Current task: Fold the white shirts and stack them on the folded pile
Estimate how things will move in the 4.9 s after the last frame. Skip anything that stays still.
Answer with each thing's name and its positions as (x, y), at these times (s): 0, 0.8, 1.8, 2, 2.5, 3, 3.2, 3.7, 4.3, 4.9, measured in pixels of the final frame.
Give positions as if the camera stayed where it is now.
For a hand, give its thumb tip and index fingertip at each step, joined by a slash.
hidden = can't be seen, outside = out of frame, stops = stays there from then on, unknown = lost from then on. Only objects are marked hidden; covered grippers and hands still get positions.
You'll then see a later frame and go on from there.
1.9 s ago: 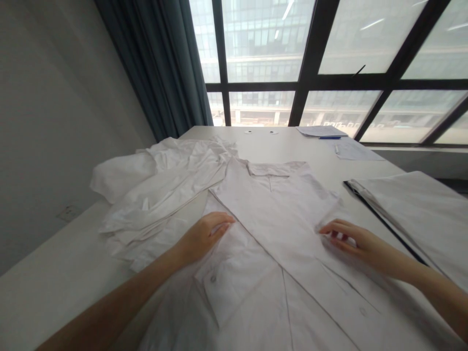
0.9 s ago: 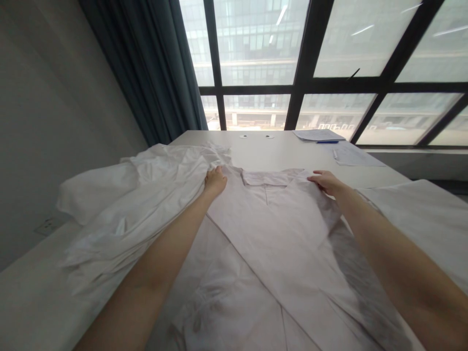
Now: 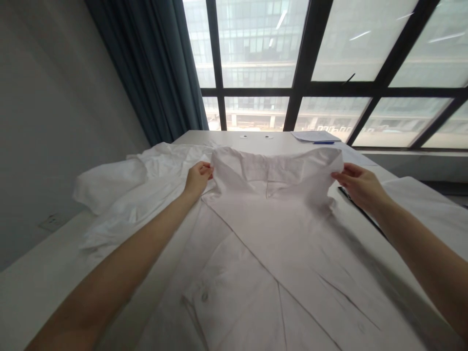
white collared shirt: (272, 258) (277, 269) (275, 244) (277, 244) (277, 249) stops
left hand: (215, 168)/(212, 169) (203, 255)/(212, 236) (208, 210)/(212, 209) (202, 225)/(207, 231) (219, 247)/(222, 242) (228, 248)/(229, 255) (222, 246)/(224, 256) (224, 290)/(223, 285) (215, 266)/(208, 275) (206, 232)/(196, 240)
right hand: (331, 175)/(333, 167) (359, 277)/(340, 251) (346, 224)/(340, 223) (353, 233)/(348, 235) (329, 259)/(324, 254) (318, 264)/(309, 262) (327, 270)/(315, 265) (315, 305)/(312, 302) (322, 274)/(337, 289) (337, 246)/(348, 245)

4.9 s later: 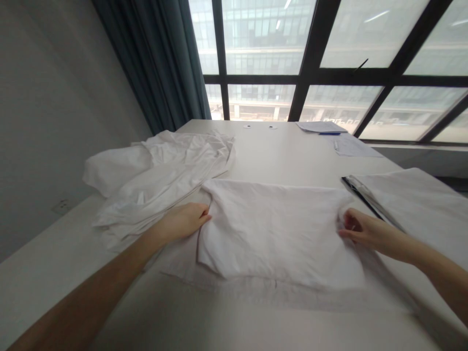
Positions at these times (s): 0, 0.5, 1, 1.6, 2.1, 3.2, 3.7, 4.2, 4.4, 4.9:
left hand: (210, 216)/(201, 223) (209, 221)/(198, 230) (207, 241)/(195, 239) (209, 282)/(216, 270) (205, 264)/(218, 264) (196, 265)/(217, 260) (207, 258)/(216, 247) (215, 275)/(213, 274) (216, 274)/(213, 276) (223, 284)/(218, 285)
right hand: (337, 231)/(348, 231) (342, 242)/(354, 239) (356, 269)/(357, 267) (355, 294)/(341, 280) (366, 299)/(334, 286) (363, 282)/(354, 274) (351, 291)/(342, 270) (336, 295)/(323, 284) (344, 292)/(326, 284) (331, 296)/(320, 284)

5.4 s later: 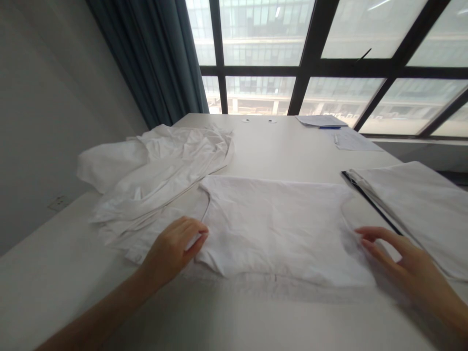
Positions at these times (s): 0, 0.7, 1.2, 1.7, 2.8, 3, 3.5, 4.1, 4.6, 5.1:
white collared shirt: (276, 233) (277, 233) (277, 233) (277, 235) (276, 237) (276, 237) (276, 238) (275, 242) stops
left hand: (204, 235)/(206, 236) (204, 233)/(198, 226) (202, 239)/(200, 226) (203, 240)/(203, 231) (227, 283)/(245, 275) (226, 291)/(248, 281) (239, 246)/(252, 238) (238, 258)/(247, 226) (250, 207)/(254, 191) (240, 206)/(242, 189)
right hand: (364, 243)/(357, 237) (356, 257)/(345, 240) unknown

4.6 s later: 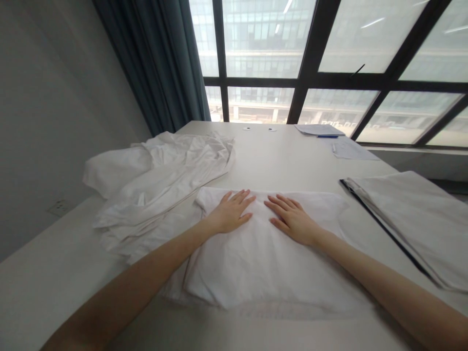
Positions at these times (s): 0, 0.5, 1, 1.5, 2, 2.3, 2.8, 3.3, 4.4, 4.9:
left hand: (251, 214)/(255, 198) (240, 212)/(243, 196) (224, 208)/(222, 191) (218, 201)/(219, 190) (248, 236)/(251, 212) (243, 230)/(246, 208) (227, 210)/(230, 196) (226, 209)/(230, 197) (226, 210)/(230, 197) (222, 207)/(224, 193)
right hand: (271, 219)/(264, 203) (303, 209)/(300, 195) (317, 208)/(318, 195) (323, 205)/(321, 194) (299, 226)/(290, 208) (301, 225)/(292, 208) (312, 217)/(305, 203) (312, 217)/(304, 203) (312, 217)/(304, 203) (319, 210)/(314, 199)

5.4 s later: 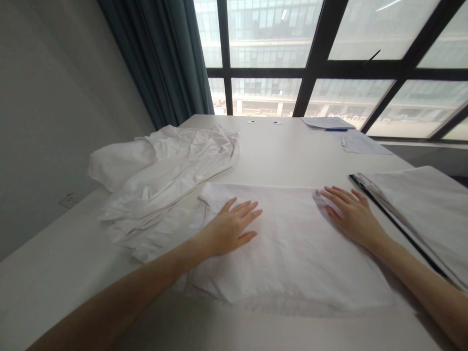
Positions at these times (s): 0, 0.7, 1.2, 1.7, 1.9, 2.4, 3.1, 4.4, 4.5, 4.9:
left hand: (254, 230)/(260, 212) (249, 230)/(254, 207) (239, 214)/(243, 198) (239, 214)/(243, 198) (239, 214)/(243, 198) (239, 214)/(242, 200) (239, 214)/(242, 199) (220, 193)/(223, 193) (219, 193)/(221, 194) (215, 193)/(215, 181)
right hand: (327, 207)/(318, 194) (317, 215)/(308, 200) (326, 208)/(319, 196) (327, 207)/(321, 196) (327, 207)/(320, 196) (327, 207)/(321, 196) (327, 207)/(320, 195) (330, 204)/(325, 193) (333, 202)/(331, 190) (339, 200)/(339, 185)

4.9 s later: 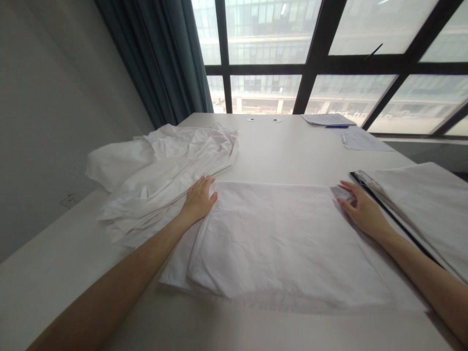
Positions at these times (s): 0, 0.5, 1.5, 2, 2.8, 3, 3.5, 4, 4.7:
white collared shirt: (279, 241) (280, 242) (299, 244) (300, 245) (269, 250) (269, 250) (270, 250) (269, 251) (252, 245)
left hand: (214, 192)/(214, 180) (215, 192)/(217, 182) (236, 210)/(243, 200) (239, 218)/(249, 208) (248, 208)/(257, 192) (249, 204)/(255, 187) (247, 202)/(260, 196) (248, 203)/(259, 193) (219, 180)/(229, 178)
right hand: (339, 198)/(340, 183) (338, 197)/(348, 180) (359, 206)/(359, 206) (358, 218)/(374, 211) (300, 247)/(281, 228) (303, 260)/(279, 238) (312, 261)/(297, 241) (310, 242)/(298, 240) (313, 210)/(303, 208)

